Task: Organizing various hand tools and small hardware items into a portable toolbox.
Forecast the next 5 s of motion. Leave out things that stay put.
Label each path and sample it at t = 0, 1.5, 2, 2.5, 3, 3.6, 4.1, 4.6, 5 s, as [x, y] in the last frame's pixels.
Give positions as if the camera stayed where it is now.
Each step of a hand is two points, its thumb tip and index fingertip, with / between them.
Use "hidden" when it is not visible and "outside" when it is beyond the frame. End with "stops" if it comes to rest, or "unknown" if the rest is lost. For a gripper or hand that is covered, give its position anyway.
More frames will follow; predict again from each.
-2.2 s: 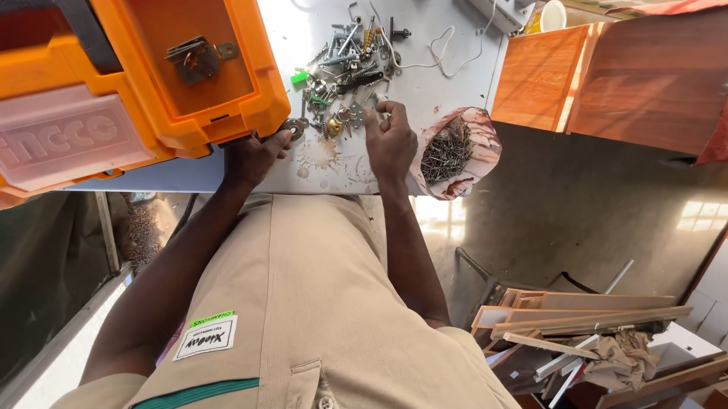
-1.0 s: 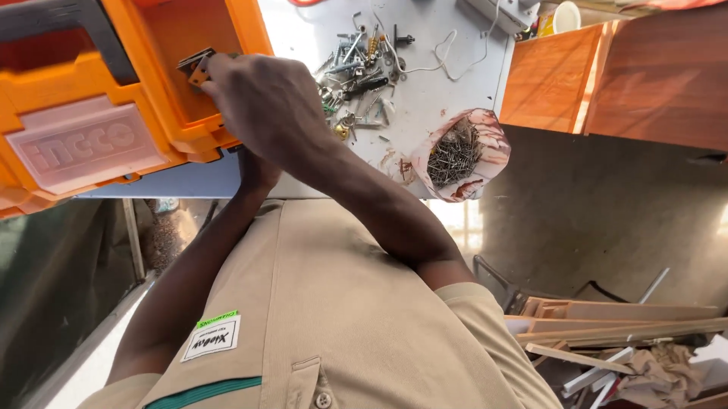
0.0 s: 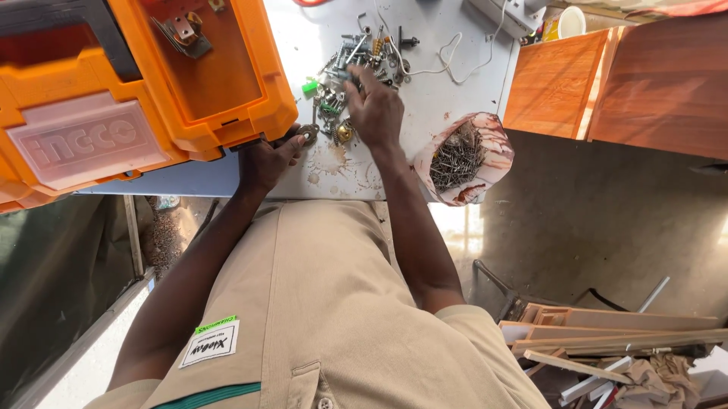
left hand: [302, 137]/[298, 129] [301, 131]/[292, 129] [303, 132]/[298, 127] [302, 133]/[299, 125] [303, 133]/[299, 122] [303, 133]/[299, 121] [298, 132]/[293, 125] [279, 140]/[276, 138] [281, 139]/[276, 135]
right hand: [348, 83]/[350, 68] [365, 101]/[365, 69] [345, 132]/[344, 127] [367, 132]/[365, 129] [383, 121]/[382, 118] [371, 120]/[371, 121] [395, 119]/[390, 120] [344, 119]/[347, 115] [344, 117]/[348, 111]

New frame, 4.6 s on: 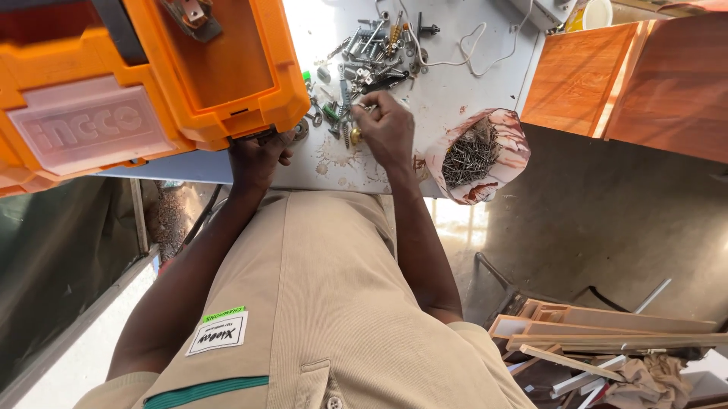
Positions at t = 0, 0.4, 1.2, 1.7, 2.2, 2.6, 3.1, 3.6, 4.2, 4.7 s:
black chuck key: [427, 30] [427, 30] [427, 30] [427, 30] [427, 30] [427, 30] [427, 30] [427, 30] [426, 16] [426, 3]
left hand: [288, 130]/[284, 127] [290, 129]/[285, 124] [294, 129]/[288, 126] [291, 130]/[284, 126] [290, 130]/[284, 125] [293, 129]/[286, 127] [293, 131]/[289, 129] [294, 134]/[288, 133] [294, 133]/[289, 138] [293, 135]/[289, 144]
right hand: [355, 110]/[358, 106] [355, 108]/[360, 101] [331, 111]/[332, 113] [327, 119]/[330, 110] [331, 121]/[331, 114] [329, 119]/[335, 121] [328, 118]/[331, 123] [366, 119]/[363, 118] [444, 34]/[433, 35] [441, 3]/outside

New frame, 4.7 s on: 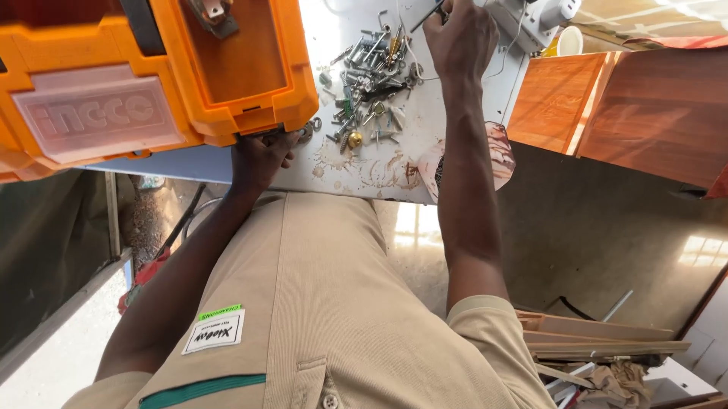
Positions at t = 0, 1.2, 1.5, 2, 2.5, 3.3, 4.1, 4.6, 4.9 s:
bunch of thin dark drill bits: hidden hidden [309, 140] [307, 145] [306, 147] hidden hidden [288, 180] [291, 175]
small clear plastic bag: hidden hidden hidden hidden hidden [318, 140] [312, 157] [307, 159] [343, 146]
left hand: [295, 133]/[290, 142] [313, 108]/[327, 113] [310, 109]/[334, 114] [308, 111]/[332, 119] [308, 120]/[327, 123] [313, 116]/[337, 124] [296, 98]/[349, 133] [271, 100]/[331, 122] [268, 102]/[328, 127]
right hand: [442, 18]/[444, 15] [313, 143]/[320, 118] [389, 120]/[384, 107] [390, 124]/[393, 119] [401, 124]/[408, 118] [317, 161]/[332, 139] [321, 168]/[350, 130] [313, 147]/[322, 139] [369, 117]/[369, 114]

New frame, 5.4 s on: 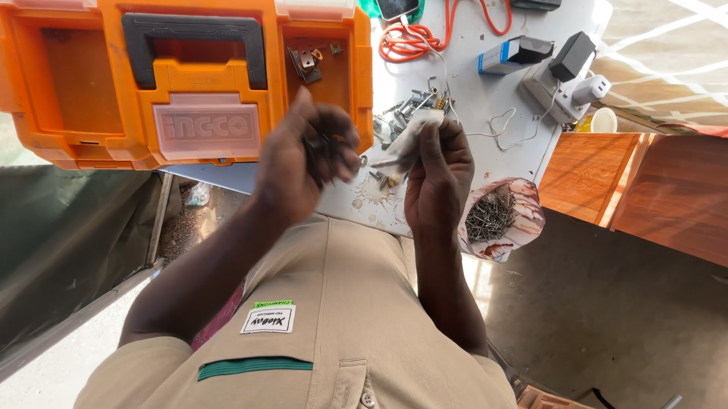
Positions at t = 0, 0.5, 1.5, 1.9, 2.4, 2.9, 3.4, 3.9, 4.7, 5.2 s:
bunch of thin dark drill bits: [321, 153] [330, 87] [320, 100] stops
small clear plastic bag: [414, 134] [417, 113] [310, 58] [318, 76] [324, 78] [322, 76] [322, 82] [312, 76] stops
left hand: [303, 92]/[350, 119] [332, 81]/[324, 50] [344, 90]/[336, 85] [319, 65]/[313, 65] [332, 96]/[325, 82] [323, 84]/[312, 84] [310, 79]/[313, 78] [319, 86]/[317, 96] [387, 177]/[390, 164] [387, 160]/[388, 160]
right hand: [437, 126]/[432, 126] [439, 108]/[437, 106] [369, 133]/[371, 136] [364, 117]/[368, 137] [371, 128]/[368, 130] [335, 81]/[343, 73] [416, 170]/[415, 162] [411, 179]/[414, 181] [410, 179]/[416, 171] [419, 158]/[423, 155]

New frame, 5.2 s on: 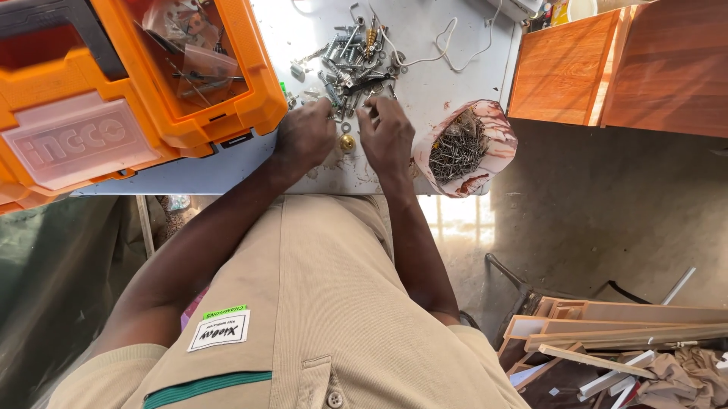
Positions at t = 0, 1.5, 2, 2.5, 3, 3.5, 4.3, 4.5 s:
handful of silver screws and bolts: hidden [286, 148] [301, 145] [289, 146] [280, 150] [283, 150] [266, 163] [274, 163]
left hand: [327, 124]/[329, 123] [268, 109]/[310, 127] [292, 116]/[324, 121] [267, 111]/[306, 124] [266, 117]/[294, 132] [269, 114]/[299, 125] [257, 131]/[278, 138] [259, 131]/[284, 142]
right hand: [361, 112]/[364, 107] [366, 91]/[360, 82] [329, 113]/[327, 98] [353, 81]/[353, 78] [324, 97]/[331, 99] [331, 110]/[333, 111] [309, 139]/[314, 125] [302, 140]/[308, 126]

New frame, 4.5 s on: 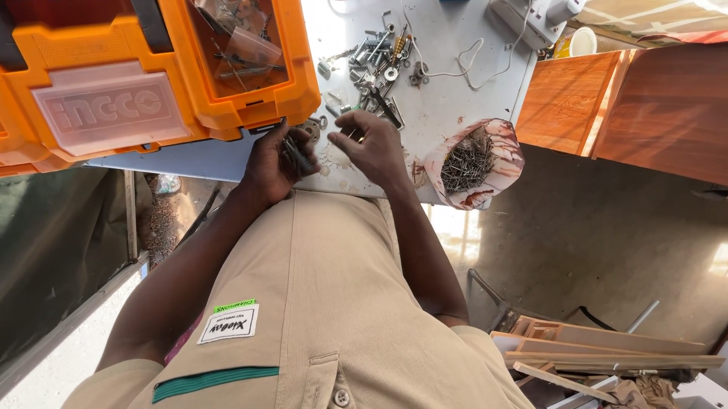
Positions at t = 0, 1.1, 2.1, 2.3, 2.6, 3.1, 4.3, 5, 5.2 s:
handful of silver screws and bolts: [296, 155] [278, 162] [320, 138] [323, 137] [312, 148] [306, 148] [318, 140] [305, 154] [306, 152]
left hand: [286, 121]/[308, 135] [291, 129]/[290, 142] [321, 109]/[343, 116] [322, 103]/[341, 114] [325, 111]/[327, 130] [314, 118]/[319, 129] [322, 107]/[340, 119] [320, 104]/[315, 131] [322, 104]/[313, 129]
right hand: [329, 135]/[336, 123] [387, 72]/[388, 73] [366, 121]/[361, 118] [341, 132]/[339, 130] [367, 37]/[374, 41] [385, 26]/[392, 37] [360, 85]/[353, 89] [406, 92]/[408, 85] [394, 65]/[405, 50]

